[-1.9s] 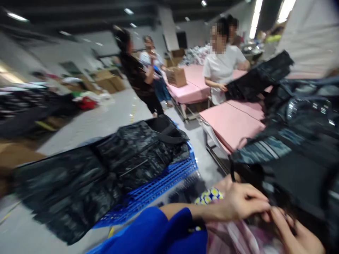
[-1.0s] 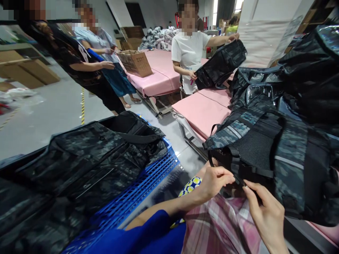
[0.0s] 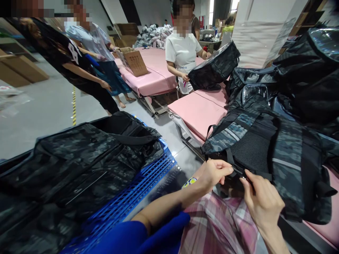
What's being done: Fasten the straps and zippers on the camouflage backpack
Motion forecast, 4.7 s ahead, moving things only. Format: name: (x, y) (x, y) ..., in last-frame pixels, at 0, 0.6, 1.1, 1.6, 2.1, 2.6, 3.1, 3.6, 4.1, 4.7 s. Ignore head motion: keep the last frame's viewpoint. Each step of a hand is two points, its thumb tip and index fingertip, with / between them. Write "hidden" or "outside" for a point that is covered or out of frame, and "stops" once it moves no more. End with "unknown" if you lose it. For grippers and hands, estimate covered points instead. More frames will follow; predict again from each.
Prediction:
small black thread snips: (243, 174) (246, 177) (245, 177) (245, 178) (246, 181) (243, 177) (260, 196) (256, 180) (269, 187) (264, 185)
left hand: (233, 170)/(232, 171) (232, 170)/(231, 171) (232, 172)/(232, 173) (233, 174)/(232, 175) (230, 172)/(229, 173) (232, 173)/(231, 174) (229, 174)/(223, 163) (236, 169)/(232, 166) (237, 169)/(233, 173) (237, 163)/(240, 171)
right hand: (244, 181)/(245, 174) (248, 183)/(248, 176) (249, 184)/(248, 177) (249, 186)/(247, 179) (249, 187)/(247, 179) (247, 186)/(246, 178) (250, 191)/(256, 185) (247, 174)/(248, 181) (254, 176)/(259, 188) (250, 174)/(257, 187)

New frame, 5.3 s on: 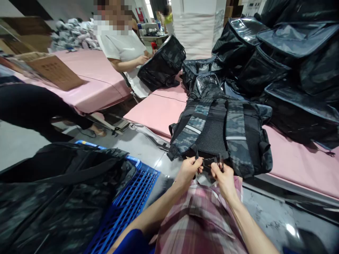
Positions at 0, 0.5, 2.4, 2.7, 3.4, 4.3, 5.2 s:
camouflage backpack: (218, 133) (220, 134) (228, 126) (217, 137) (215, 136) (206, 133) (224, 142)
small black thread snips: (221, 164) (277, 182) (249, 171) (274, 178) (210, 158) (178, 149) (243, 141)
left hand: (199, 157)/(200, 163) (243, 184)/(239, 184) unknown
right hand: (210, 165)/(213, 176) (268, 181)/(271, 172) (249, 172)/(252, 169) (267, 181)/(266, 173) (210, 162)/(210, 154) (184, 150)/(183, 146) (231, 139)/(238, 134)

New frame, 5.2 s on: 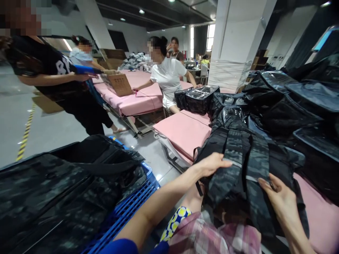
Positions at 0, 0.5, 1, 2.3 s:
camouflage backpack: (249, 180) (253, 195) (245, 193) (238, 190)
small black thread snips: (270, 184) (288, 207) (317, 243) hidden
left hand: (235, 165)/(230, 165) (259, 145)/(252, 147) (213, 136)/(208, 136) (210, 132)/(200, 136)
right hand: (258, 179)/(264, 175) (283, 240)/(281, 221) (296, 229)/(296, 216) unknown

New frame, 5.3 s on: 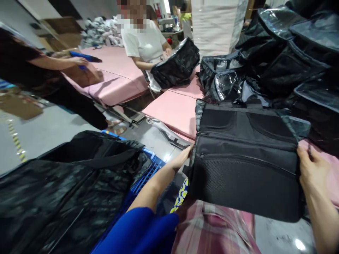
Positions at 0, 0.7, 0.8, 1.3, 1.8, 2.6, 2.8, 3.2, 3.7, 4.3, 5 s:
camouflage backpack: (246, 159) (238, 156) (237, 154) (256, 163) (265, 166) (262, 166) (263, 164) (262, 162) stops
small black thread snips: (310, 152) outside outside (322, 86) (318, 131) (285, 132) (317, 118) (295, 131) (283, 134) (284, 128) (280, 132)
left hand: (198, 151)/(199, 150) (222, 121)/(207, 121) (221, 123)/(207, 122) (225, 151)/(210, 149) (220, 169)/(207, 167) (215, 168)/(207, 167) stops

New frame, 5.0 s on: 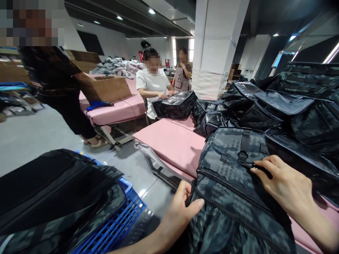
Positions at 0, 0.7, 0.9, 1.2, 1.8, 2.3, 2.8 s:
small black thread snips: (251, 166) (252, 163) (249, 162) (250, 163) (251, 160) (256, 158) (253, 153)
left hand: (200, 199)/(191, 197) (199, 201)/(191, 198) (199, 201)/(191, 198) (198, 201)/(190, 198) (194, 185)/(188, 191) (237, 155)/(234, 152) (238, 146)/(236, 149)
right hand: (254, 166)/(257, 162) (254, 164)/(259, 161) (251, 163)/(255, 160) (252, 163)/(255, 159) (255, 158)/(258, 156) (259, 157)/(260, 155) (252, 152)/(254, 150)

